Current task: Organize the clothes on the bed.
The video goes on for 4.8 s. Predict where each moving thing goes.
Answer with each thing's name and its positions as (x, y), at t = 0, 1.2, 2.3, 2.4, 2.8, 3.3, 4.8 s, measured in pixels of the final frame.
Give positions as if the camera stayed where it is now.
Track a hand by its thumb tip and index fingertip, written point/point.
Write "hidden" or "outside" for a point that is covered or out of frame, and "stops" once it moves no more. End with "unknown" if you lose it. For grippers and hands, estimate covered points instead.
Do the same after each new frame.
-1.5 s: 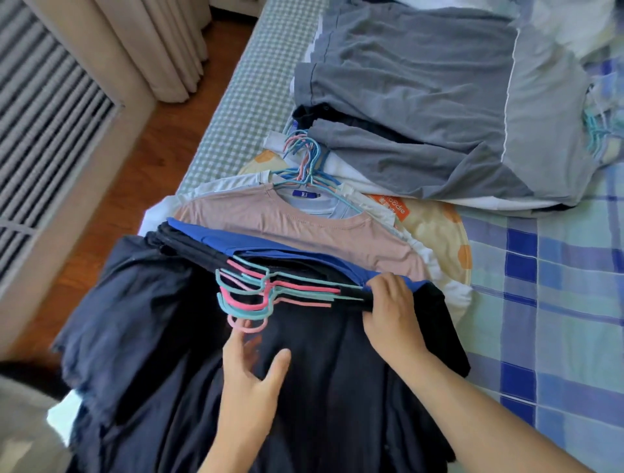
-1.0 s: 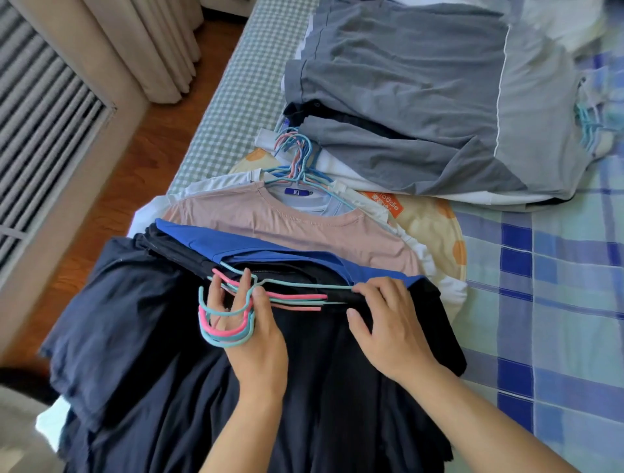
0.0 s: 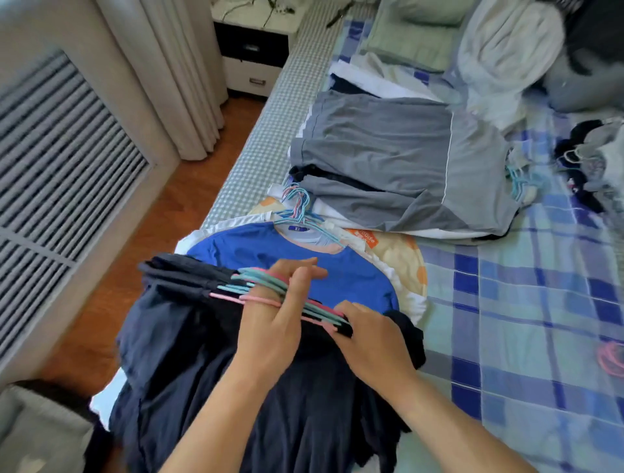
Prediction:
bunch of black shirts on hangers: (283, 385) hidden hidden hidden outside (594, 430) (402, 357)
bunch of blue, pink and grey shirts on hangers: (312, 256) (312, 256) (312, 256) (312, 256) (312, 256) (312, 256) (267, 294)

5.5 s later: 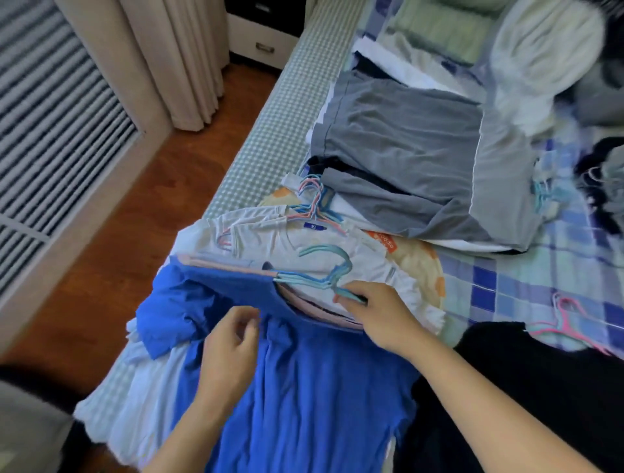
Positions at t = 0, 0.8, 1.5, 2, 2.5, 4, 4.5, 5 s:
bunch of blue, pink and grey shirts on hangers: (297, 380) hidden hidden hidden outside (493, 366) stops
white tank top on blue hanger: (312, 249) (312, 249) (312, 249) (312, 249) (312, 249) (312, 249) (312, 249) (282, 268)

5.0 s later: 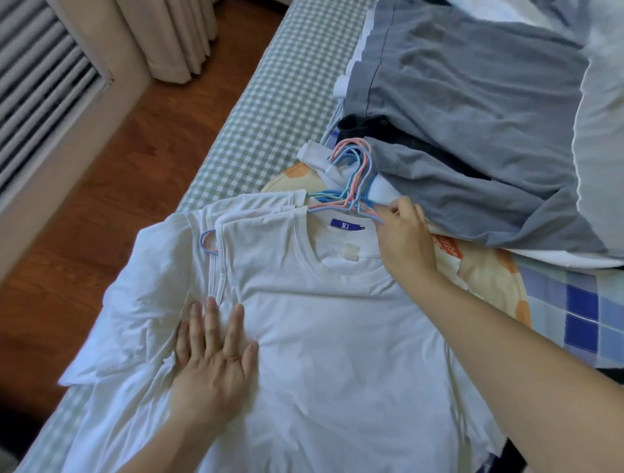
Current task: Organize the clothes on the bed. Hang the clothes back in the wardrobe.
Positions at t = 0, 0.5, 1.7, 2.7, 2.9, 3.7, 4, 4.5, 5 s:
white tank top on blue hanger: (327, 361) (334, 405) (339, 394) (336, 444) (340, 445) hidden hidden hidden hidden
white tank top on pink hanger: hidden (280, 250) (280, 226) (333, 294) (342, 296) hidden hidden hidden hidden
left hand: (249, 347)/(230, 308) (256, 358)/(241, 322) (350, 367)/(338, 330) (286, 415)/(301, 426) (286, 415)/(302, 426) unknown
right hand: (383, 224)/(378, 214) (390, 274)/(381, 261) (437, 299)/(428, 292) (431, 254)/(418, 242) (438, 265)/(433, 263) outside unknown

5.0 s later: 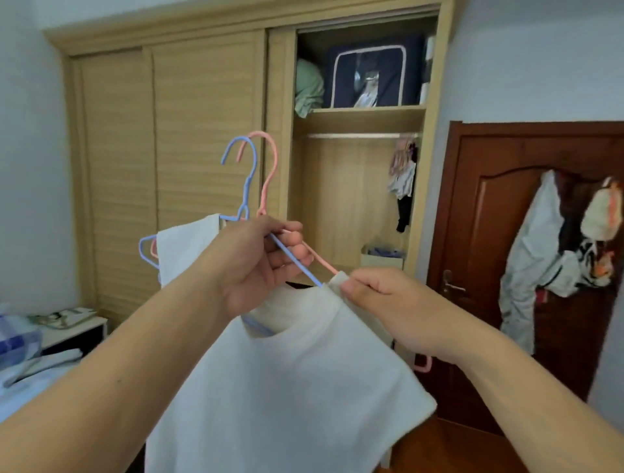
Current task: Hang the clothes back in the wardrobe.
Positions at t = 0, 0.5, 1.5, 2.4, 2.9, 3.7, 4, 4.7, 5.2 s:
white tank top on blue hanger: (288, 400) (369, 301) (366, 261) (368, 278) (335, 248) (324, 198) (328, 200) (335, 201) (340, 196)
white tank top on pink hanger: (356, 307) (388, 259) (389, 250) (389, 275) (362, 245) (359, 193) (369, 200) stops
left hand: (285, 228)/(300, 229) (372, 247)/(384, 246) (376, 225)/(383, 223) (372, 242)/(382, 239) (339, 220)/(350, 218) (327, 169)/(329, 169) (330, 173)/(330, 172) (338, 170)/(337, 171) (338, 164)/(337, 162)
right hand: (337, 275)/(359, 307) (382, 241)/(390, 247) (385, 223)/(393, 226) (383, 243)/(387, 247) (378, 215)/(375, 214) (373, 152)/(372, 149) (384, 158)/(385, 156) (342, 180)/(346, 184) (354, 168)/(355, 169)

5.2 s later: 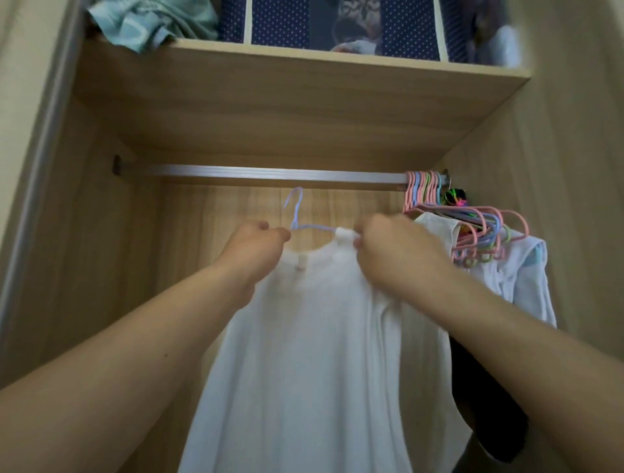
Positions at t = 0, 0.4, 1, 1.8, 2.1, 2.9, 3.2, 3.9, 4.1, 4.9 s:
white tank top on blue hanger: (307, 366) (331, 346) (408, 371) hidden hidden hidden hidden hidden hidden hidden
left hand: (288, 228)/(278, 225) (251, 251)/(248, 239) (263, 276)/(265, 270) unknown
right hand: (363, 240)/(363, 242) (385, 215)/(382, 212) (417, 217)/(425, 213) unknown

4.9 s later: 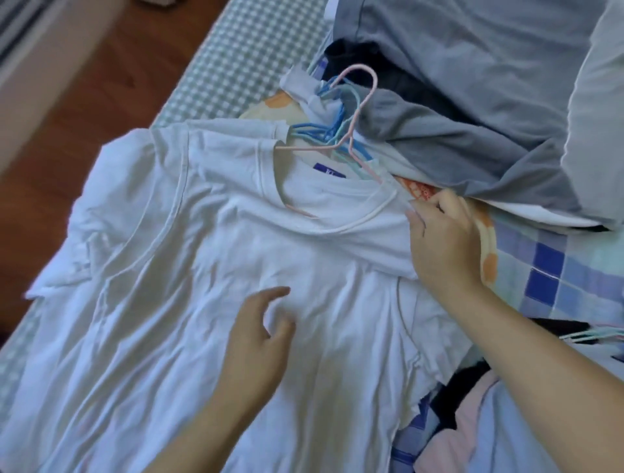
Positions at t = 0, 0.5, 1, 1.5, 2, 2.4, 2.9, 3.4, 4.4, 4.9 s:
white sleeveless shirt on pale pink hanger: (283, 332) (254, 354) (266, 348) (269, 349) (266, 379) (277, 346) outside hidden hidden hidden
white T-shirt on teal hanger: (429, 332) (429, 332) (362, 267) (381, 305) (346, 322) (338, 273) hidden hidden hidden hidden
left hand: (288, 311)/(292, 292) (271, 357)/(273, 343) (269, 346)/(271, 332) (268, 347)/(271, 335) (270, 350)/(273, 336) (268, 348)/(272, 338) outside unknown
right hand: (417, 211)/(417, 216) (333, 371)/(314, 363) (390, 192)/(397, 196) (387, 276)/(372, 269) (309, 324)/(291, 294) (362, 137)/(361, 147) outside unknown

